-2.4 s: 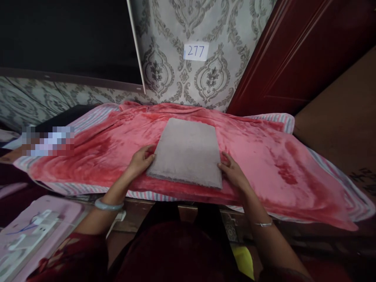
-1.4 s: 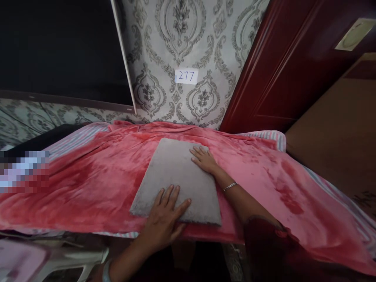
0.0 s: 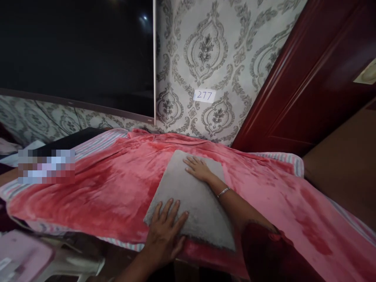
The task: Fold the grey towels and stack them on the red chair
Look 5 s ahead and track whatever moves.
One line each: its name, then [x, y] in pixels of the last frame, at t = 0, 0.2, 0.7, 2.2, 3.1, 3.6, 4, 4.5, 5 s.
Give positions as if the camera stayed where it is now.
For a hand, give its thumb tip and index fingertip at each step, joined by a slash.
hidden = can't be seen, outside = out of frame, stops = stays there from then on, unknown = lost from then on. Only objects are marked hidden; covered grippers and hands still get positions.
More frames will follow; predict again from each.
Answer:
left hand: [182, 233]/[188, 214] [181, 233]/[188, 215] [182, 234]/[188, 215] [173, 228]/[178, 212] [215, 245]/[221, 227] [215, 246]/[221, 228] [213, 245]/[221, 228] [210, 237]/[217, 224] [197, 218]/[196, 198]
right hand: [185, 169]/[183, 160] [188, 163]/[188, 156] [189, 162]/[190, 156] [173, 157]/[170, 153] [203, 196]/[197, 183] [208, 168]/[205, 160] [209, 166]/[208, 158] [210, 207]/[207, 191] [214, 214]/[211, 197]

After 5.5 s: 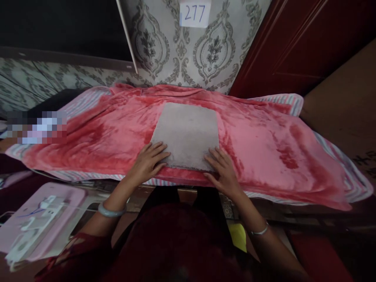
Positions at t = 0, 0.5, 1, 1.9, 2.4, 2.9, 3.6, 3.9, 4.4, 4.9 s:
left hand: [165, 162]/[169, 154] [161, 155]/[167, 152] [156, 158]/[165, 155] [158, 170]/[159, 170] [167, 165]/[165, 173] [165, 167]/[163, 172] [154, 174]/[153, 181] [154, 173]/[154, 179] [161, 187]/[160, 195] [140, 170]/[144, 167]
right hand: [206, 171]/[204, 157] [211, 160]/[206, 159] [211, 168]/[202, 163] [184, 167]/[175, 165] [185, 168]/[177, 167] [170, 160]/[163, 161] [166, 162]/[164, 161] [160, 161]/[162, 159] [158, 161]/[160, 157] [168, 163]/[162, 163]

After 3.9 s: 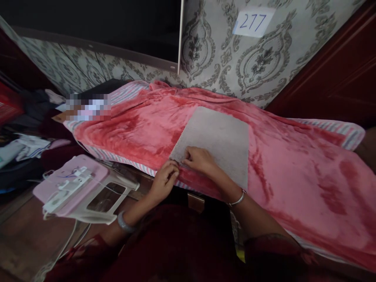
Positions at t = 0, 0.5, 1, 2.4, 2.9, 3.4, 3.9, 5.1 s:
left hand: [180, 171]/[178, 177] [185, 187]/[180, 194] [166, 165]/[170, 162] [178, 178]/[173, 184] [168, 180]/[166, 186] [168, 167]/[166, 172] [169, 172]/[166, 168] [165, 188]/[162, 192]
right hand: [184, 160]/[187, 159] [183, 160]/[184, 157] [192, 164]/[187, 162] [182, 159]/[182, 159] [180, 158]/[181, 156] [176, 158]/[179, 152] [179, 158]/[181, 156] [175, 156]/[172, 150]

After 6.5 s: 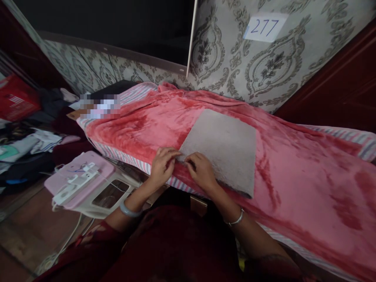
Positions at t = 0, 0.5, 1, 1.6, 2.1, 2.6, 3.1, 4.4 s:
left hand: [176, 159]/[182, 157] [186, 161]/[195, 162] [187, 159]/[193, 161] [186, 168]/[183, 172] [186, 169]/[183, 173] [189, 184]/[182, 191] [172, 179]/[172, 177] [181, 190]/[171, 193]
right hand: [187, 163]/[183, 165] [185, 169]/[180, 172] [173, 191]/[176, 197] [185, 158]/[183, 158] [184, 159]/[183, 158] [182, 159]/[181, 157] [184, 157]/[183, 158] [183, 156]/[179, 149]

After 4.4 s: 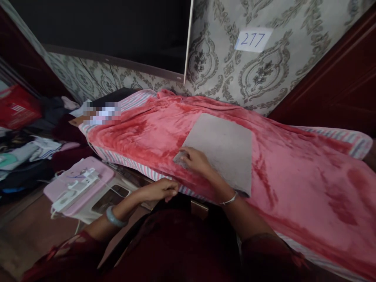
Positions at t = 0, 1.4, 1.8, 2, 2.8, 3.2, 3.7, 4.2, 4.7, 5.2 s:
left hand: [181, 191]/[171, 195] [177, 158]/[179, 152] [177, 160]/[183, 156] [178, 159]/[182, 157] [183, 155]/[186, 155] [184, 152]/[186, 152] [175, 158]/[183, 147] [173, 157]/[185, 150] stops
right hand: [183, 158]/[178, 152] [234, 188]/[238, 172] [243, 191]/[239, 177] [245, 190]/[240, 177] [243, 186]/[238, 176] [240, 184]/[238, 171] [242, 189]/[244, 168] [247, 194]/[241, 170] [247, 194]/[240, 172] [246, 194]/[239, 174]

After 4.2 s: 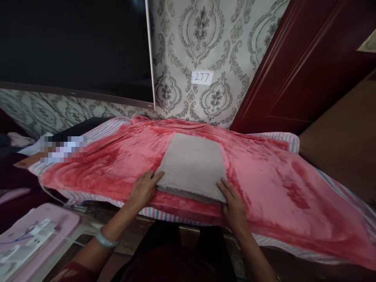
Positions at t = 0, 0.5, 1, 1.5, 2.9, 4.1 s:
left hand: [152, 184]/[163, 175] [153, 187]/[163, 174] [153, 186]/[163, 177] [153, 186]/[163, 177] [167, 168]/[164, 159] [194, 155]/[193, 146]
right hand: [228, 207]/[216, 184] [227, 207]/[217, 186] [227, 207]/[216, 188] [228, 208]/[217, 188] [199, 178]/[200, 166] [206, 151]/[207, 145]

